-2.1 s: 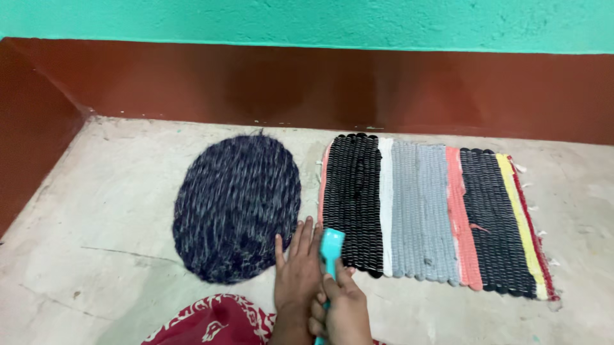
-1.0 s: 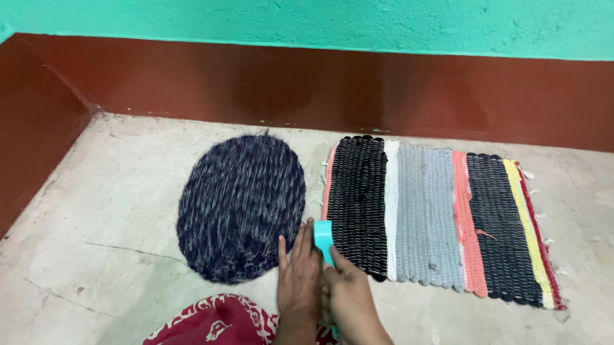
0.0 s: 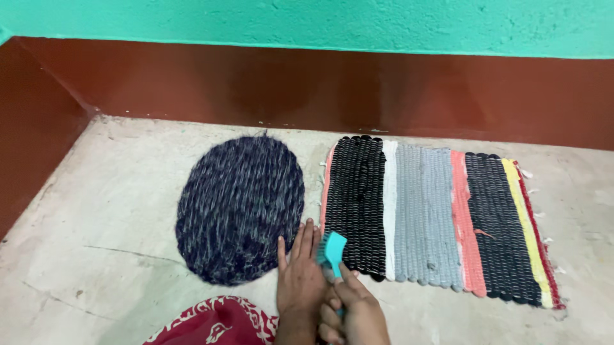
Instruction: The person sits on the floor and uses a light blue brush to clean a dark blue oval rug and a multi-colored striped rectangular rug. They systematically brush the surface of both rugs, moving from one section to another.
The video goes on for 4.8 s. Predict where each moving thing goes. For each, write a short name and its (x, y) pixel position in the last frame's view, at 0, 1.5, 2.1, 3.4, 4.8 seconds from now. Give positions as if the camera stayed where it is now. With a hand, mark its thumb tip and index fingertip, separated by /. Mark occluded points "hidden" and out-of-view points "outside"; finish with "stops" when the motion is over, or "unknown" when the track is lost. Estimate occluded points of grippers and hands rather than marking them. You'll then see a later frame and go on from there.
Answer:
light blue scrub brush: (335, 259) (380, 251) (383, 231) (342, 219) (395, 191)
left hand: (330, 269)/(314, 228) (349, 275)/(316, 227) (354, 281)/(323, 225) (339, 283)/(332, 236) (360, 278)/(332, 229)
right hand: (337, 278)/(333, 261) (365, 270)/(384, 253) (371, 250)/(386, 229) (336, 238)/(338, 217) (379, 208)/(390, 199)

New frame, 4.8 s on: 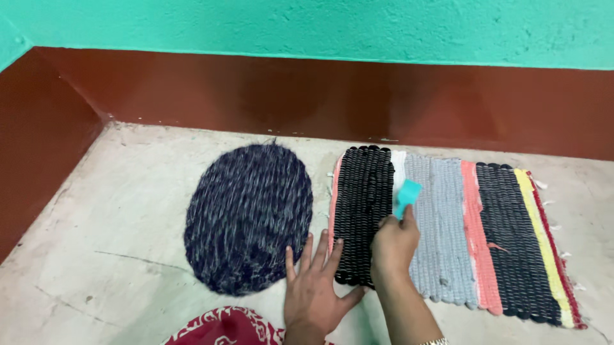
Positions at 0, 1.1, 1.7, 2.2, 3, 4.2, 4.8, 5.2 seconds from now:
light blue scrub brush: (404, 201) (340, 189) (344, 183) (335, 180) (351, 158) (334, 187) (354, 199) (395, 192)
right hand: (387, 218)/(398, 209) (346, 213)/(346, 190) (348, 203)/(347, 184) (337, 194)/(341, 178) (365, 172)/(356, 161) (334, 206)/(338, 188) (345, 218)/(358, 203) (382, 209)/(389, 193)

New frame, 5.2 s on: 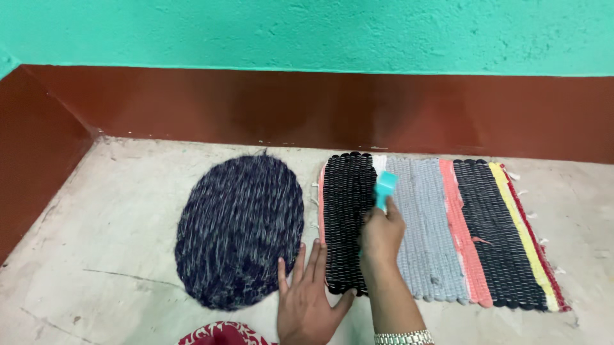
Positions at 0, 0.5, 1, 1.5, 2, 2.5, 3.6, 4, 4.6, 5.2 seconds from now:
light blue scrub brush: (383, 195) (324, 214) (324, 239) (345, 236) (367, 248) (390, 250) (370, 242) (339, 259) (361, 267) (350, 276)
left hand: (354, 291)/(320, 240) (343, 297)/(318, 245) (333, 306)/(322, 256) (336, 305)/(318, 244) (334, 309)/(314, 251) (357, 295)/(313, 238) (360, 294)/(310, 241) (324, 295)/(311, 245) (352, 297)/(310, 250) (356, 297)/(314, 246)
right hand: (371, 211)/(378, 196) (333, 234)/(331, 215) (325, 257)/(327, 238) (338, 255)/(351, 238) (363, 261)/(378, 243) (376, 273)/(390, 254) (372, 272)/(375, 249) (353, 288)/(347, 267) (355, 291)/(365, 268) (355, 305)/(353, 285)

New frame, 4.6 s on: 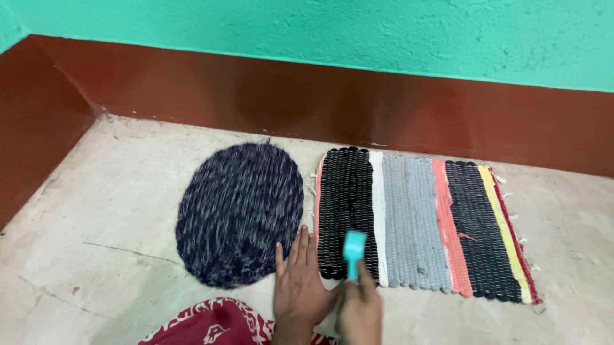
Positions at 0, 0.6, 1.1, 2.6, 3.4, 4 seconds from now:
light blue scrub brush: (353, 257) (343, 265) (364, 264) (391, 245) (388, 269) (458, 261)
left hand: (343, 284)/(306, 239) (347, 284)/(310, 235) (348, 286)/(310, 238) (351, 283)/(315, 229) stops
right hand: (347, 279)/(356, 259) (345, 292)/(345, 275) (352, 286)/(361, 269) (401, 268)/(400, 261) (411, 280)/(412, 276) (490, 279)/(486, 278)

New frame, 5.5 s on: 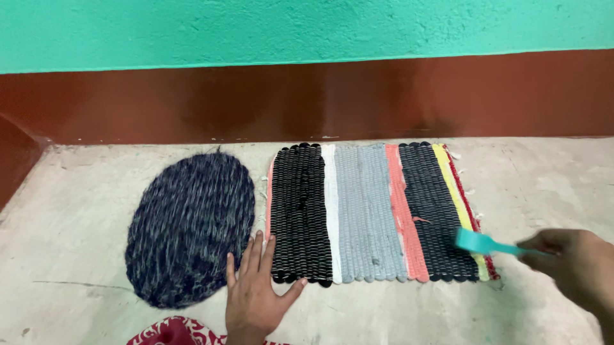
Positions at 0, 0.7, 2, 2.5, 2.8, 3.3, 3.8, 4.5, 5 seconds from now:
light blue scrub brush: (493, 246) (500, 254) (398, 232) (345, 259) (413, 215) (359, 265) (393, 231) (404, 233) (455, 221)
right hand: (520, 257)/(520, 251) (532, 264)/(535, 258) (424, 248)/(422, 238) (372, 272)/(365, 265) (434, 230)/(441, 225) (380, 272)/(389, 282) (407, 249)/(412, 259) (416, 251)/(417, 259) (459, 239)/(473, 246)

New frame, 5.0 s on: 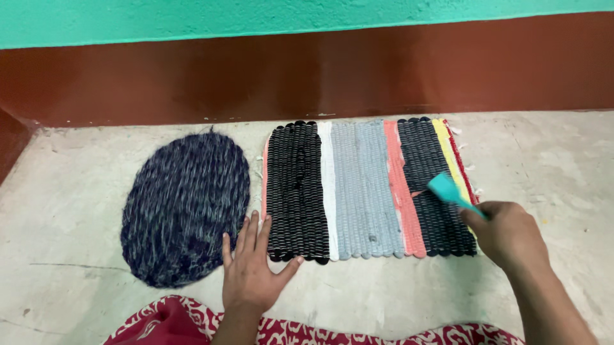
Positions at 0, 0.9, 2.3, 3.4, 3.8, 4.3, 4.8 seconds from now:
light blue scrub brush: (454, 196) (406, 246) (501, 193) (349, 237) (433, 168) (379, 193) (348, 215)
right hand: (458, 213)/(471, 220) (427, 256)/(439, 263) (497, 212)/(512, 218) (375, 246)/(374, 251) (436, 191)/(435, 198) (402, 214)/(394, 214) (380, 230)/(369, 235)

